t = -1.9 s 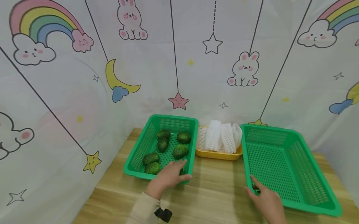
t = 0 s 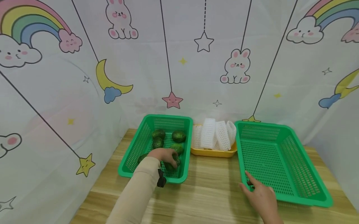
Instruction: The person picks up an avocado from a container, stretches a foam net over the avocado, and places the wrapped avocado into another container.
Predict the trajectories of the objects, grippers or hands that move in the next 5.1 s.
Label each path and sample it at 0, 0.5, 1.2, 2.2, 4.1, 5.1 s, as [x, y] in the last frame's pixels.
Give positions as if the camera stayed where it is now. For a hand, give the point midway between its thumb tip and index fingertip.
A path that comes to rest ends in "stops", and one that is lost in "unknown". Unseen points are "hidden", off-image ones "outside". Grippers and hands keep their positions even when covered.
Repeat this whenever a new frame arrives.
dark green avocado: [172, 163] [176, 150] [189, 141] [209, 154] [210, 174] [210, 174]
white foam net sleeve: [208, 133] [208, 133] [208, 133] [208, 133] [208, 133] [197, 144]
left hand: [176, 160] [176, 150] [189, 139] [208, 152] [188, 160] [186, 151]
right hand: [237, 175] [237, 175] [237, 175] [238, 175] [227, 153] [202, 155]

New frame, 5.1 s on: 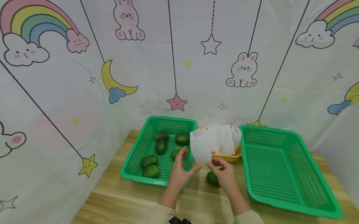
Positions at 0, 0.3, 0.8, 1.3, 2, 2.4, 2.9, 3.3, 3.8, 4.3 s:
dark green avocado: [213, 179] [213, 179] [215, 178] [215, 178] [214, 148] [213, 151] [205, 158] [203, 161] stops
white foam net sleeve: [201, 147] [201, 151] [193, 152] [197, 155] [200, 158] [200, 160] [199, 163] [199, 163] [200, 160] [202, 160]
left hand: [191, 154] [201, 154] [193, 155] [196, 157] [196, 157] [197, 159] [198, 156] [197, 156] [197, 159] [199, 160]
right hand: [206, 159] [206, 163] [214, 175] [214, 174] [213, 147] [209, 148] [204, 159] [203, 162] [202, 161] [205, 157]

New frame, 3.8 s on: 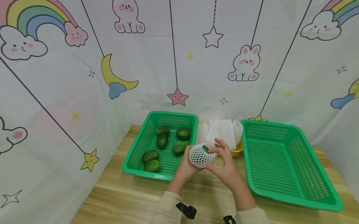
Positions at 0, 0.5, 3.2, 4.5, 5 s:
dark green avocado: [202, 156] [202, 156] [254, 143] stops
white foam net sleeve: [202, 156] [204, 155] [254, 144] stops
left hand: [198, 154] [201, 155] [201, 157] [169, 143] [150, 163]
right hand: [203, 156] [207, 152] [255, 136] [243, 162] [243, 162]

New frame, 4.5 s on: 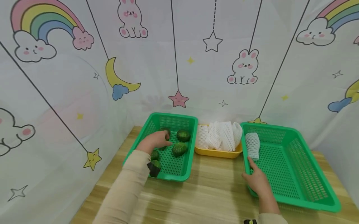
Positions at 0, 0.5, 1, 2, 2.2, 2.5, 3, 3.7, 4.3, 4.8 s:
bright green avocado: [155, 166] [150, 164] [151, 159] [190, 150] [200, 156] [214, 161] [217, 175] stops
white foam net sleeve: [228, 136] [228, 136] [228, 136] [228, 136] [228, 136] [228, 136] [228, 136] [228, 136] [225, 136] [201, 145]
left hand: [169, 143] [151, 162] [153, 155] [192, 146] [200, 151] [211, 159] [213, 171] [214, 165] [193, 155] [205, 152]
right hand: [242, 163] [242, 163] [242, 163] [242, 163] [242, 163] [241, 163] [242, 163] [241, 163] [226, 137] [210, 150]

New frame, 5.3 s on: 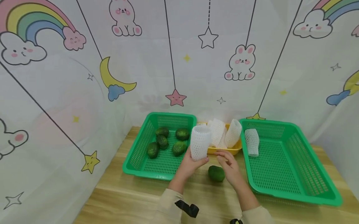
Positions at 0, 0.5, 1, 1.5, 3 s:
bright green avocado: [217, 174] [216, 174] [223, 146] [213, 131] [202, 149]
right hand: [211, 155] [214, 173] [221, 148] [213, 129] [202, 147]

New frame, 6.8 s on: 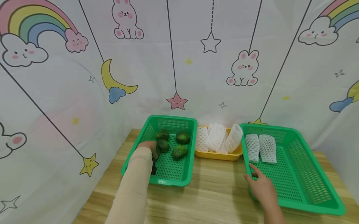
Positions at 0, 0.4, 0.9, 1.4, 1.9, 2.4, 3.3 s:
dark green avocado: [155, 154] [163, 140] [188, 144] [215, 154] [219, 177] stops
white foam net sleeve: [234, 138] [234, 138] [234, 138] [234, 138] [234, 138] [234, 138] [212, 147]
left hand: [155, 152] [161, 141] [187, 142] [210, 153] [214, 174] [201, 155] [204, 152]
right hand: [242, 167] [242, 167] [242, 166] [242, 166] [243, 166] [243, 155] [220, 144]

